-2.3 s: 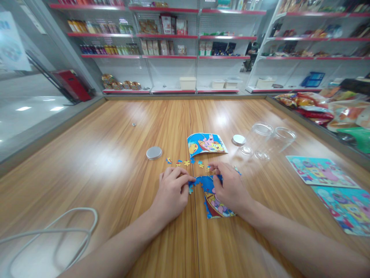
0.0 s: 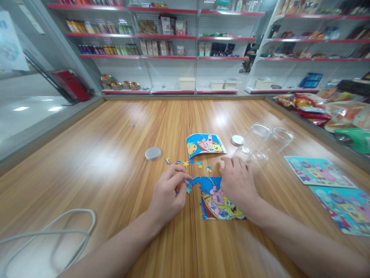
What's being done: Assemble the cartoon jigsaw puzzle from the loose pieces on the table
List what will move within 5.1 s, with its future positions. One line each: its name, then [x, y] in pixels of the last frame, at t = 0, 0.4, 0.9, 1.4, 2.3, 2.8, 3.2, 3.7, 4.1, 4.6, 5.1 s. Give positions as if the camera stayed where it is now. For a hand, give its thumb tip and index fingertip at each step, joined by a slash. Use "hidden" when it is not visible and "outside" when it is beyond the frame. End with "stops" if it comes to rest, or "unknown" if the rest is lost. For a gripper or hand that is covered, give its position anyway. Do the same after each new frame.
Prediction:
partly assembled cartoon jigsaw puzzle: [217, 198] [217, 198] [218, 206] [204, 208] stops
left hand: [184, 181]/[192, 183] [184, 181]/[192, 184] [185, 182]/[193, 184] [184, 183]/[193, 185] [184, 183]/[193, 185] [183, 182]/[192, 184] [183, 182]/[192, 184] [183, 182]/[192, 184] [183, 182]/[192, 184] [184, 180]/[191, 182] [166, 190]/[169, 181]
right hand: [225, 168]/[222, 161] [226, 169]/[221, 165] [213, 174]/[212, 171] [215, 176]/[207, 171] [210, 204]/[205, 194] [208, 192]/[207, 191] [206, 192]/[209, 195] [207, 190]/[200, 180] [206, 190]/[203, 193] [206, 191]/[204, 195] [206, 192]/[209, 198]

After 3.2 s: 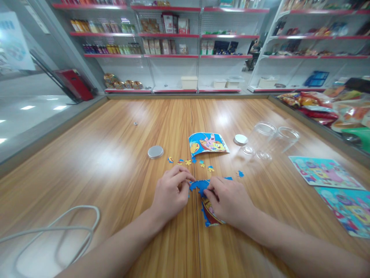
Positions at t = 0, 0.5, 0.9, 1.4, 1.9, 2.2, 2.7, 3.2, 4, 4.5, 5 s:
blue jigsaw piece: hidden hidden hidden hidden [180, 196] [180, 196] [180, 196] [180, 196] [190, 178] stops
left hand: [186, 181]/[194, 182] [186, 180]/[194, 183] [186, 180]/[195, 183] [186, 179]/[193, 181] [169, 188]/[172, 179] [179, 192]/[177, 196] [182, 190]/[177, 200] [175, 173]/[178, 170] [186, 174]/[188, 174] [187, 175]/[190, 174] [185, 177]/[187, 178]
right hand: [208, 191]/[212, 195] [209, 189]/[203, 179] [209, 190]/[206, 192] [209, 190]/[206, 194] [209, 191]/[211, 197] stops

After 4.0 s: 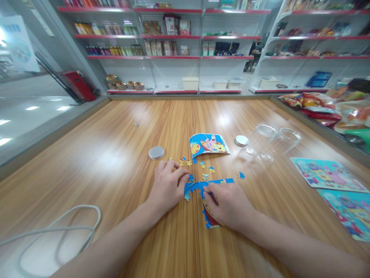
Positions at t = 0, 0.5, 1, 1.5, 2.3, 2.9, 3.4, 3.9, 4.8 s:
blue jigsaw piece: [191, 178] [191, 178] [191, 180] [193, 179] [203, 184] [200, 185] [198, 190] [199, 191] [195, 191]
left hand: [187, 175]/[188, 174] [187, 176]/[191, 175] [185, 178]/[187, 179] [188, 177]/[189, 180] [189, 187]/[201, 185] [190, 183]/[199, 183] [188, 180]/[195, 183] stops
right hand: [208, 192]/[212, 199] [208, 192]/[211, 199] [207, 193]/[211, 199] [206, 191]/[203, 184] [209, 187]/[209, 191] [207, 190]/[205, 188] [203, 193]/[202, 193] [206, 193]/[202, 189] [199, 194]/[206, 200]

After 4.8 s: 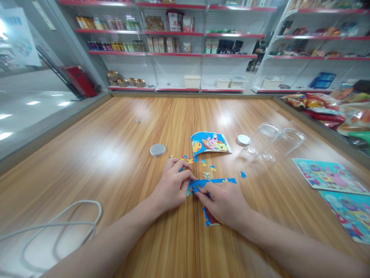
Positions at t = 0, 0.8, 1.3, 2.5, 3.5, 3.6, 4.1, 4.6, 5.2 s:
blue jigsaw piece: [196, 189] [194, 190] [193, 188] [193, 188] [194, 188] [194, 189] [194, 181] stops
left hand: [188, 178]/[195, 182] [186, 182]/[193, 188] [186, 181]/[194, 185] [185, 183]/[191, 189] [184, 183]/[191, 188] [184, 183]/[191, 189] [184, 184]/[191, 189] [184, 183]/[189, 187] [184, 182]/[189, 185]
right hand: [200, 192]/[207, 198] [199, 193]/[201, 195] [202, 197]/[195, 195] [197, 192]/[200, 191] [200, 187]/[201, 188] [199, 190]/[199, 189] [198, 191]/[198, 192] [198, 186]/[196, 187] [199, 183]/[195, 185]

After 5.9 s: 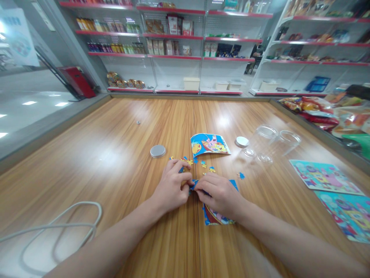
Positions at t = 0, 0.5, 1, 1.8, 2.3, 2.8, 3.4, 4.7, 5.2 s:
blue jigsaw piece: [193, 185] [195, 183] [200, 179] [199, 183] [199, 182] [195, 185] hidden hidden hidden
blue jigsaw piece with a pale tip: [241, 176] [241, 176] [241, 176] [241, 176] [241, 176] [241, 176] [241, 176] [216, 169] [218, 171]
left hand: [185, 183]/[190, 187] [186, 183]/[191, 187] [199, 183]/[202, 176] [197, 181]/[196, 183] [195, 183]/[196, 187] [192, 178]/[193, 182] [176, 171]/[178, 163] [186, 178]/[196, 182] [185, 180]/[191, 182]
right hand: [199, 188]/[196, 193] [202, 183]/[202, 186] [205, 182]/[203, 181] [204, 183]/[202, 183] [202, 180]/[201, 182] [200, 185]/[198, 186] [216, 179]/[212, 178] [221, 171]/[220, 170] [223, 172]/[222, 172]

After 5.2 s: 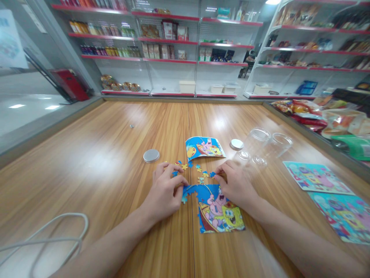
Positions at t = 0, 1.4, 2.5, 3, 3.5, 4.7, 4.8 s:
left hand: [180, 185]/[186, 187] [182, 190]/[192, 190] [190, 188]/[189, 193] [189, 187]/[187, 194] [194, 196]/[195, 192] [188, 202]/[197, 212] [185, 202]/[197, 210]
right hand: [219, 175]/[217, 175] [206, 181]/[203, 180] [190, 215]/[196, 213] [207, 180]/[212, 188] [195, 205]/[200, 195] [207, 185]/[211, 198] [208, 185]/[212, 197]

